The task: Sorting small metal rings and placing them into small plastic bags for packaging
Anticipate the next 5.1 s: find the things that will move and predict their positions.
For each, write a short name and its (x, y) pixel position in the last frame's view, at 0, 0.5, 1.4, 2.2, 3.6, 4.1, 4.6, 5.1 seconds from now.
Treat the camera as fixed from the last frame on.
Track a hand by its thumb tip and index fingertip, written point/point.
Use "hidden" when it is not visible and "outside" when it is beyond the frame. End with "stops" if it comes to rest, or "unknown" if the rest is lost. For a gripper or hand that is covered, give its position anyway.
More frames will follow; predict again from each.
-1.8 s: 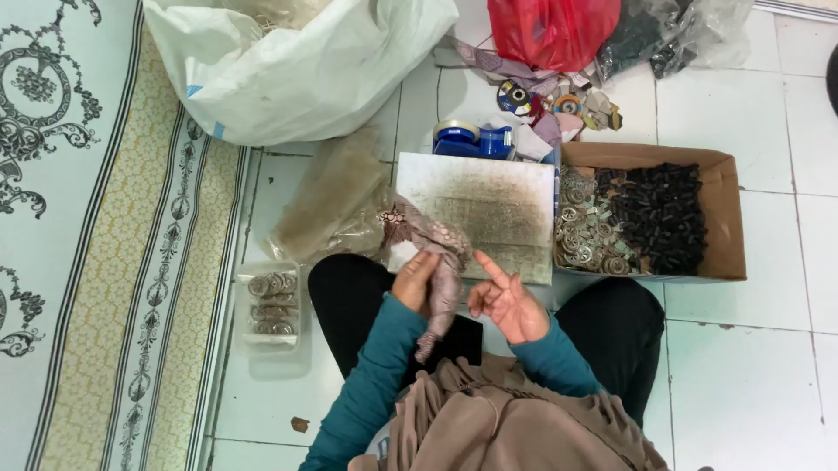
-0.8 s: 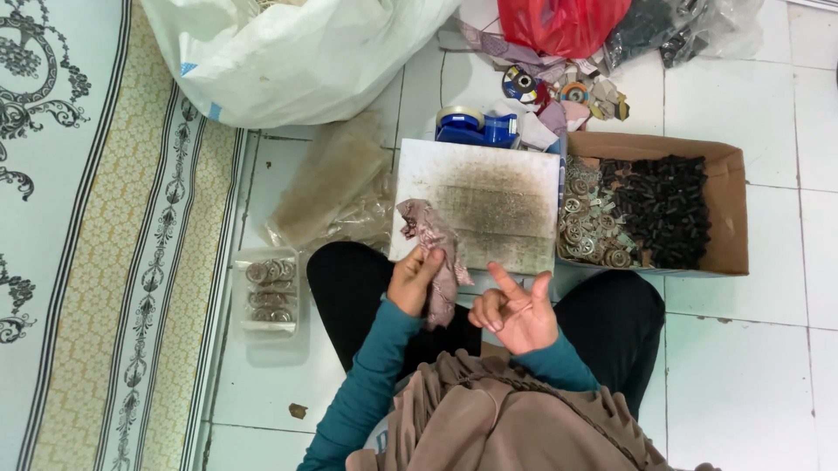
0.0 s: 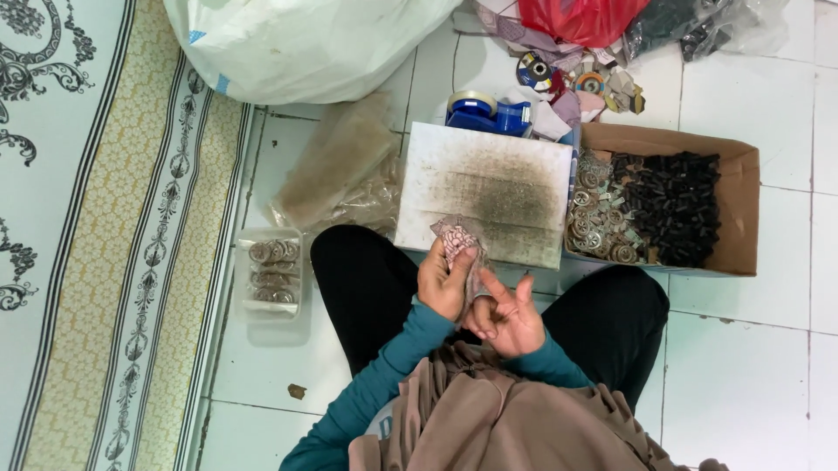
pink patterned cloth: (460, 249) (500, 274) (487, 272) (548, 272) (494, 281) (535, 275) (524, 323) (521, 329)
left hand: (469, 242)/(465, 253) (508, 287)/(517, 279) (485, 251)/(497, 252) (435, 239)/(498, 236) (485, 262)/(492, 264) (476, 274)/(494, 261) (490, 298)/(485, 265) (493, 291)/(472, 276)
right hand: (533, 284)/(483, 267) (515, 280)/(509, 360) (494, 259)/(488, 246) (568, 238)/(570, 236) (496, 246)/(503, 252) (548, 241)/(547, 240) (514, 284)/(520, 278) (507, 286)/(507, 282)

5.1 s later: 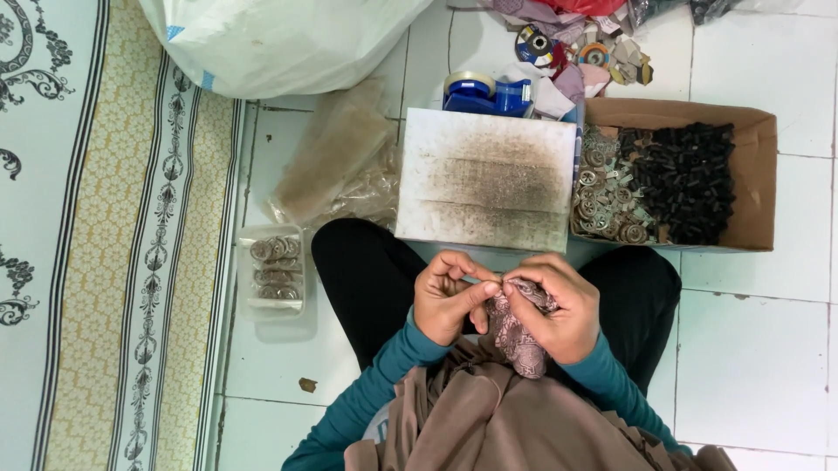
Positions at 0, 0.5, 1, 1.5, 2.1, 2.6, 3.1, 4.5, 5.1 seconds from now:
pink patterned cloth: (521, 327) (519, 319) (508, 311) (520, 297) (517, 288) (441, 252) (501, 207) (573, 65) (573, 65)
left hand: (492, 286)/(470, 271) (495, 284)/(487, 278) (495, 290)/(492, 278) (481, 277)/(468, 254) (518, 289)/(529, 268) (450, 245)/(464, 244) (488, 232)/(491, 214) (558, 228)/(574, 203) (552, 225)/(552, 206)
right hand: (505, 282)/(505, 278) (509, 274)/(505, 271) (516, 267)/(512, 266) (544, 282)/(542, 257) (538, 227)/(527, 214) (460, 261)/(451, 236) (537, 190)/(532, 180) (592, 211)/(593, 194) (567, 225)/(569, 212)

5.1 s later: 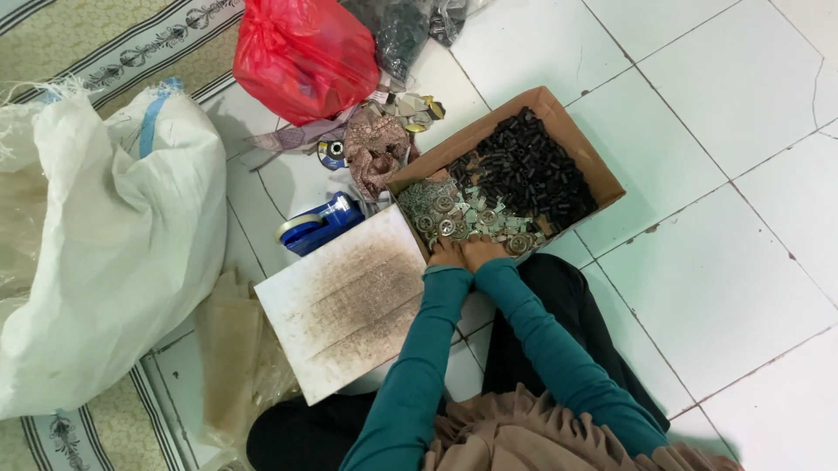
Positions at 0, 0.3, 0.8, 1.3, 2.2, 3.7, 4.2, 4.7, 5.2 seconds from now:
silver metal ring: hidden hidden (469, 252) (452, 260) (348, 276) stops
silver metal ring: hidden hidden hidden hidden hidden (475, 255) (412, 289) (364, 296) (359, 295)
left hand: (463, 260)/(453, 245) (459, 255)/(455, 249) (464, 259)/(464, 247) (459, 258)/(460, 248) (351, 273)/(347, 270) (481, 257)/(472, 237) (416, 277)/(411, 267) (367, 292)/(362, 285) (358, 290)/(356, 283)
right hand: (470, 257)/(465, 244) (471, 254)/(464, 242) (467, 257)/(467, 248) (461, 255)/(462, 248) (366, 256)/(372, 249) (485, 250)/(476, 236) (415, 285)/(414, 269) (377, 286)/(375, 275) (377, 279)/(375, 271)

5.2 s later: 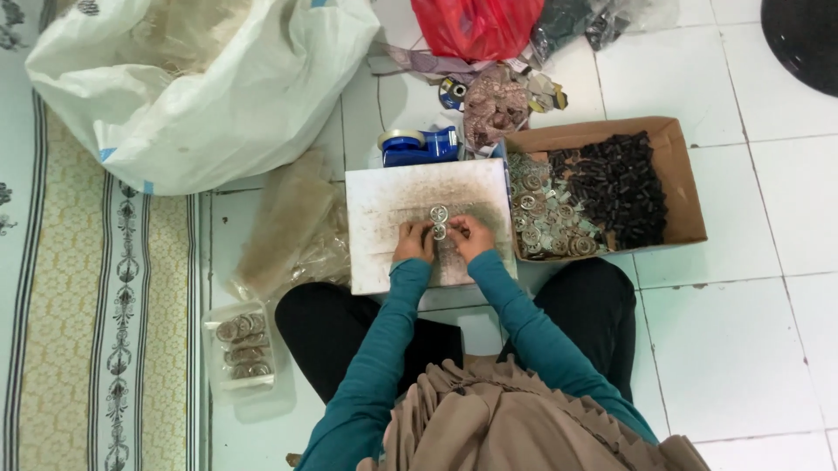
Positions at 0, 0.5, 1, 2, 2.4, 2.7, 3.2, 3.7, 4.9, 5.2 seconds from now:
silver metal ring: hidden hidden hidden (548, 230) (459, 241) (451, 243) stops
silver metal ring: hidden hidden hidden hidden hidden hidden hidden hidden (517, 235) (460, 264)
left hand: (431, 230)/(430, 223) (538, 241)/(540, 230) (537, 232)/(535, 233) (543, 238)/(549, 212) (461, 250)/(455, 229) (452, 260)/(451, 242) (474, 249)/(477, 234) (548, 246)/(547, 237) (513, 232)/(509, 223) (458, 264)/(455, 262)
right hand: (450, 228)/(452, 221) (557, 231)/(557, 222) (544, 210)/(544, 214) (556, 216)/(556, 217) (466, 237)/(471, 232) (456, 237)/(463, 234) (507, 212)/(509, 211) (561, 237)/(551, 223) (520, 235)/(526, 230) (468, 260)/(474, 255)

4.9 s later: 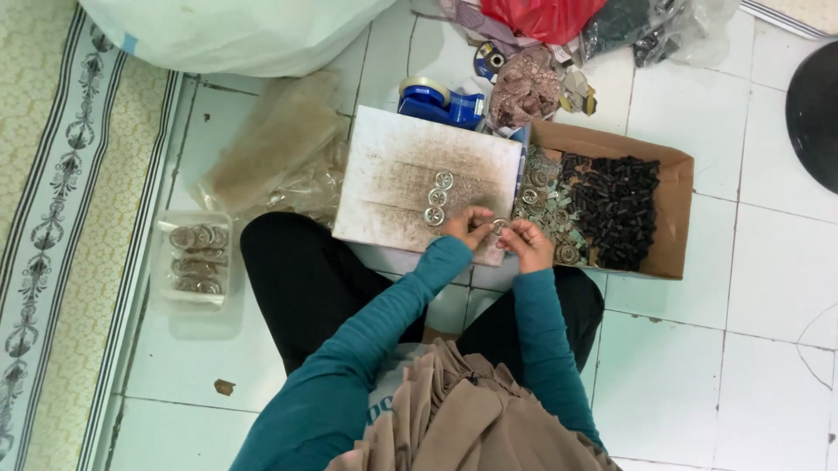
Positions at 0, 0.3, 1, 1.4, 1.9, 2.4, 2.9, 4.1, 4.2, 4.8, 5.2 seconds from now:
silver metal ring: (499, 228) (433, 240) (425, 230) (417, 229) stops
silver metal ring: hidden hidden hidden hidden hidden hidden (542, 233) (442, 182) stops
left hand: (494, 223)/(493, 213) (429, 240)/(427, 236) (423, 226)/(420, 224) (523, 232)/(528, 219) (528, 217)/(525, 206) (516, 226)/(514, 220) (530, 241)/(528, 230) (422, 191)/(433, 171) (421, 189)/(433, 169) (521, 217)/(526, 205) (511, 217)/(508, 213)
right hand: (501, 229)/(508, 225) (441, 239)/(449, 235) (448, 223)/(453, 225) (551, 224)/(555, 221) (538, 196)/(542, 195) (527, 223)/(524, 215) (540, 232)/(535, 223) (451, 175)/(455, 168) (453, 174)/(455, 167) (530, 218)/(531, 211) (528, 218)/(523, 206)

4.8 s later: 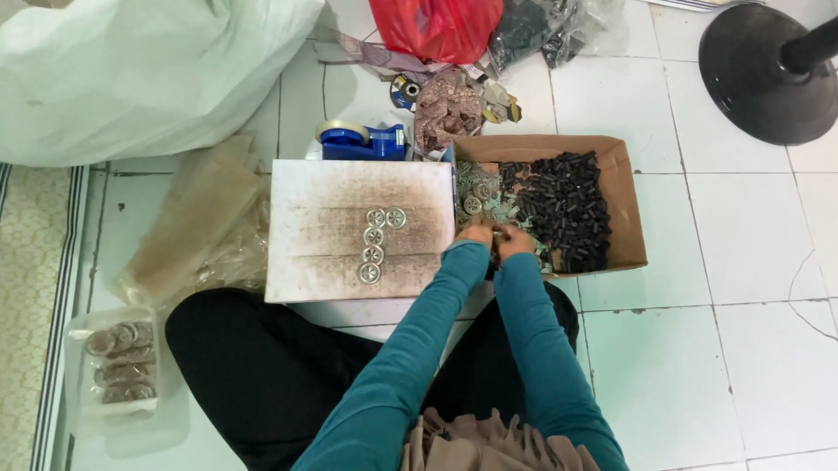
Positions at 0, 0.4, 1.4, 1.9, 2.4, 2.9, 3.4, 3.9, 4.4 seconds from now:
silver metal ring: hidden hidden (419, 247) (397, 242) stops
silver metal ring: hidden hidden hidden hidden hidden hidden hidden (501, 234) (437, 245)
left hand: (488, 238)/(490, 225) (479, 239)/(475, 236) (410, 243)/(401, 239) (386, 244)/(384, 238) (414, 231)/(410, 223) (487, 245)/(486, 244) (485, 242)/(484, 239) (489, 236)/(489, 233) (436, 245)/(440, 232)
right hand: (497, 236)/(496, 229) (496, 236)/(489, 226) (421, 242)/(426, 227) (402, 233)/(402, 223) (443, 220)/(443, 210) (496, 237)/(495, 232) (493, 237)/(493, 231) (498, 236)/(498, 230) (442, 245)/(446, 237)

